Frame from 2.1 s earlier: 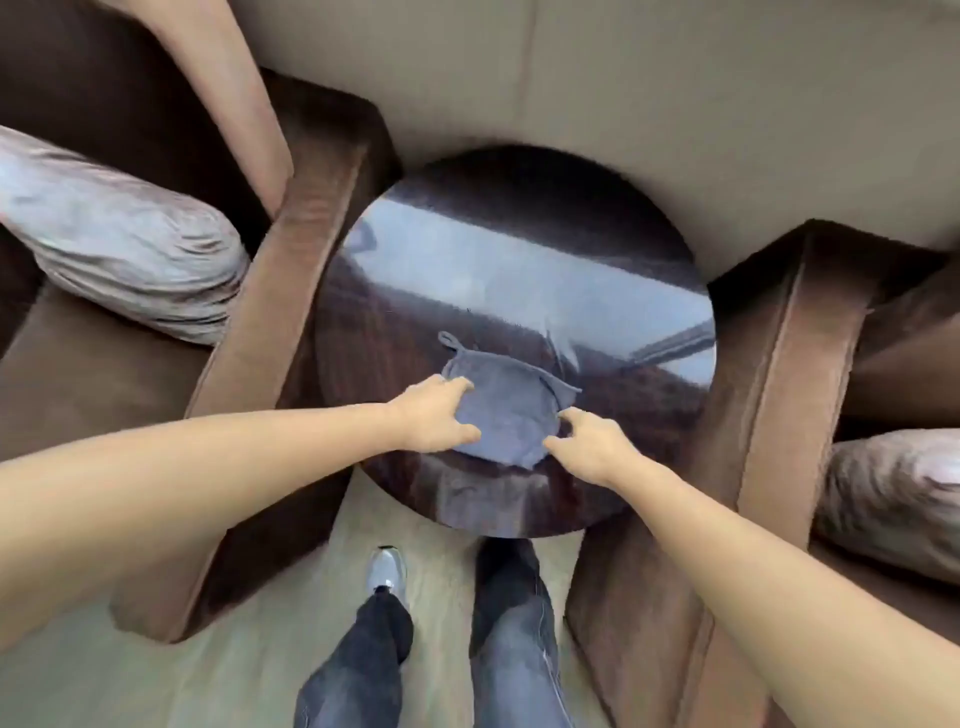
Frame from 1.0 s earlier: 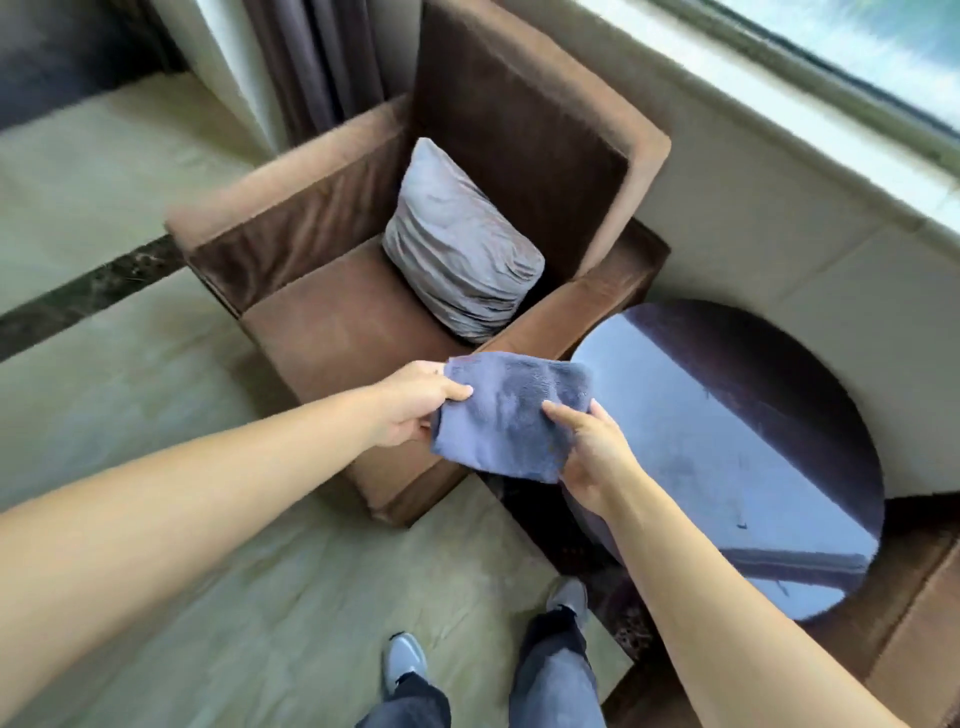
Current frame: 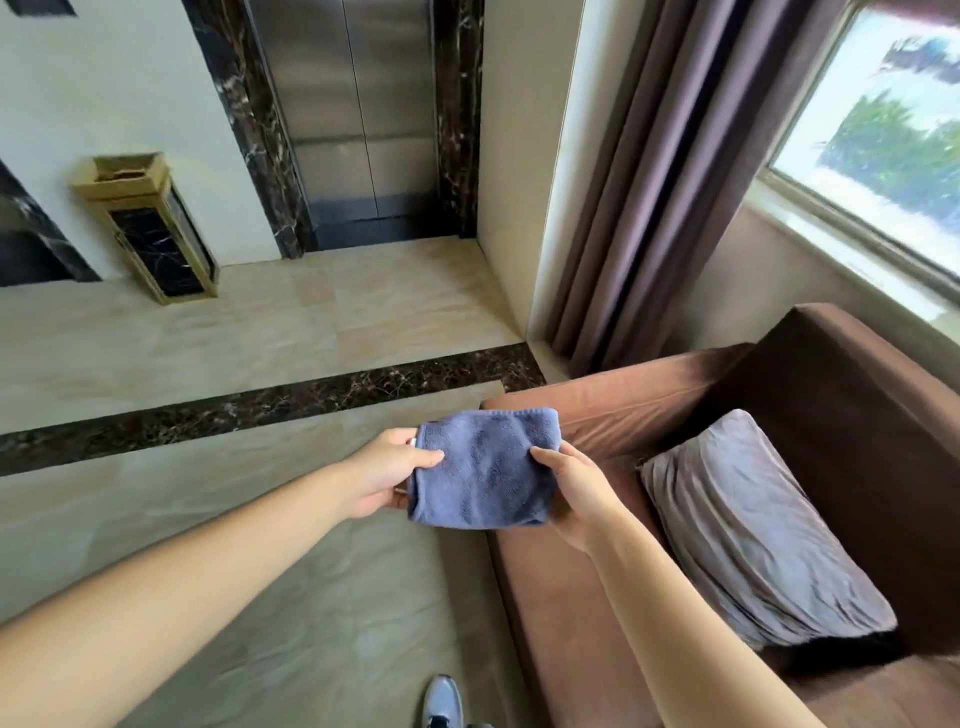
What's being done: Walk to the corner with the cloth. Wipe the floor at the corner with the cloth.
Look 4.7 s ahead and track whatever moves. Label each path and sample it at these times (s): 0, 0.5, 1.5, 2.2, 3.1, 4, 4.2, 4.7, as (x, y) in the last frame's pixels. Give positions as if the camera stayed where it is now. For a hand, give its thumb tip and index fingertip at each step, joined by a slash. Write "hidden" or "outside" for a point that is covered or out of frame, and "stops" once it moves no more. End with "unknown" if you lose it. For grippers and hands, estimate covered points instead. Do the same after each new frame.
folded blue-gray cloth: (483, 468) (468, 308) (491, 256) (499, 335) (494, 319) (484, 295) stops
left hand: (443, 457)/(453, 444) (439, 296)/(446, 296) (476, 250)/(481, 247) (491, 328)/(487, 330) (470, 309)/(463, 301) stops
right hand: (529, 456)/(517, 443) (502, 307)/(497, 295) (509, 259)/(509, 259) (493, 342)/(503, 339) (485, 326)/(490, 314) (474, 297)/(480, 291) (479, 301)/(480, 293) (486, 301)/(483, 296)

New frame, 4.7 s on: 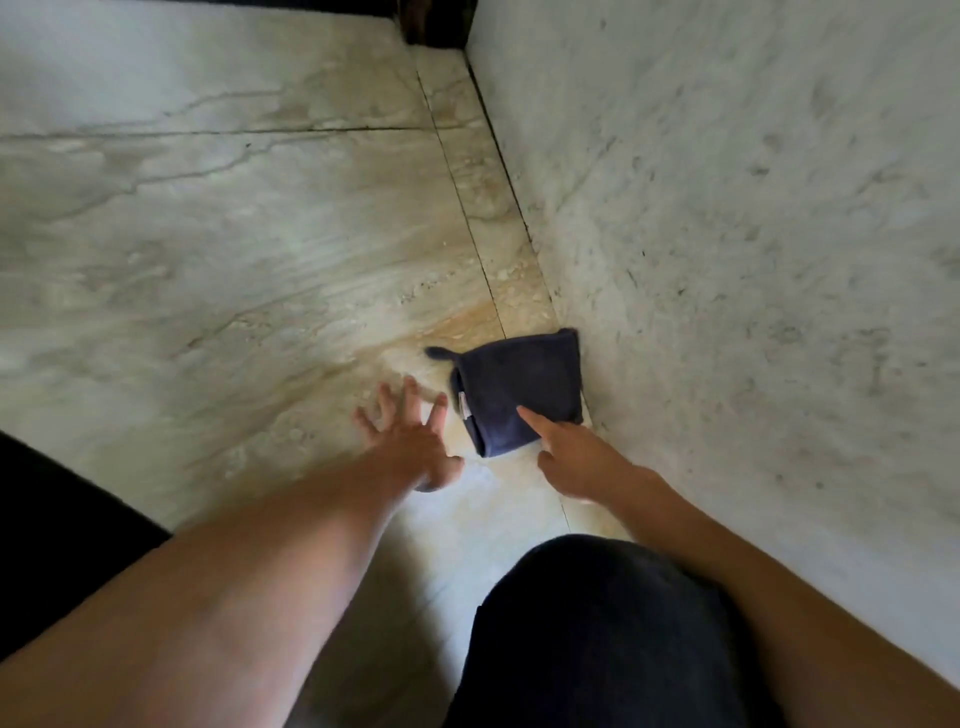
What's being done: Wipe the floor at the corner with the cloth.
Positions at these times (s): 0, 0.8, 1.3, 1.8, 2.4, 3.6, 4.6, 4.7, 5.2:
folded blue-gray cloth: (518, 389) (513, 375) (513, 370) (462, 205) (455, 224) (330, 57) outside outside outside
left hand: (462, 448)/(438, 389) (345, 210)/(306, 167) (344, 210)/(307, 162) (338, 223)/(310, 170) (340, 218)/(307, 166) (280, 132)/(250, 120) (228, 32)/(172, 22) stops
right hand: (544, 452)/(523, 404) (472, 394)/(496, 351) (465, 381)/(490, 354) (422, 212)/(440, 177) (416, 233)/(437, 197) (301, 76)/(299, 42) outside (268, 6)/outside outside

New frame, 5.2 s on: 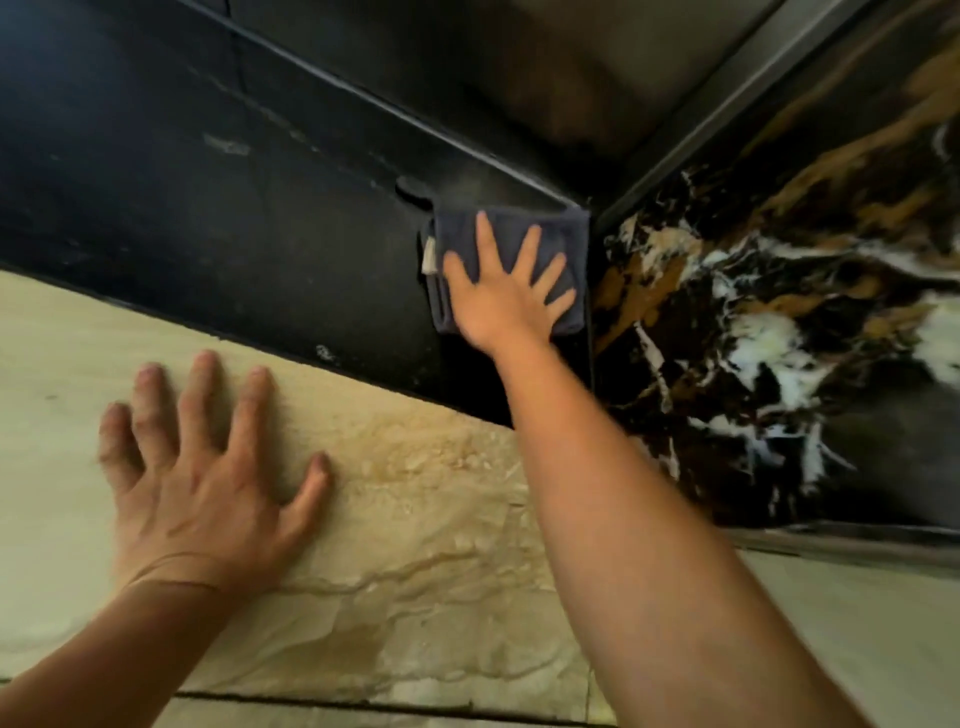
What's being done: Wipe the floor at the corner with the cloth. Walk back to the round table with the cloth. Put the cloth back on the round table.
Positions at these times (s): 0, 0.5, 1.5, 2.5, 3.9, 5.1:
folded blue-gray cloth: (507, 269) outside outside hidden hidden hidden
left hand: (328, 457)/(261, 367) (323, 461)/(254, 374) outside unknown
right hand: (449, 250)/(483, 212) outside/(453, 703) outside unknown

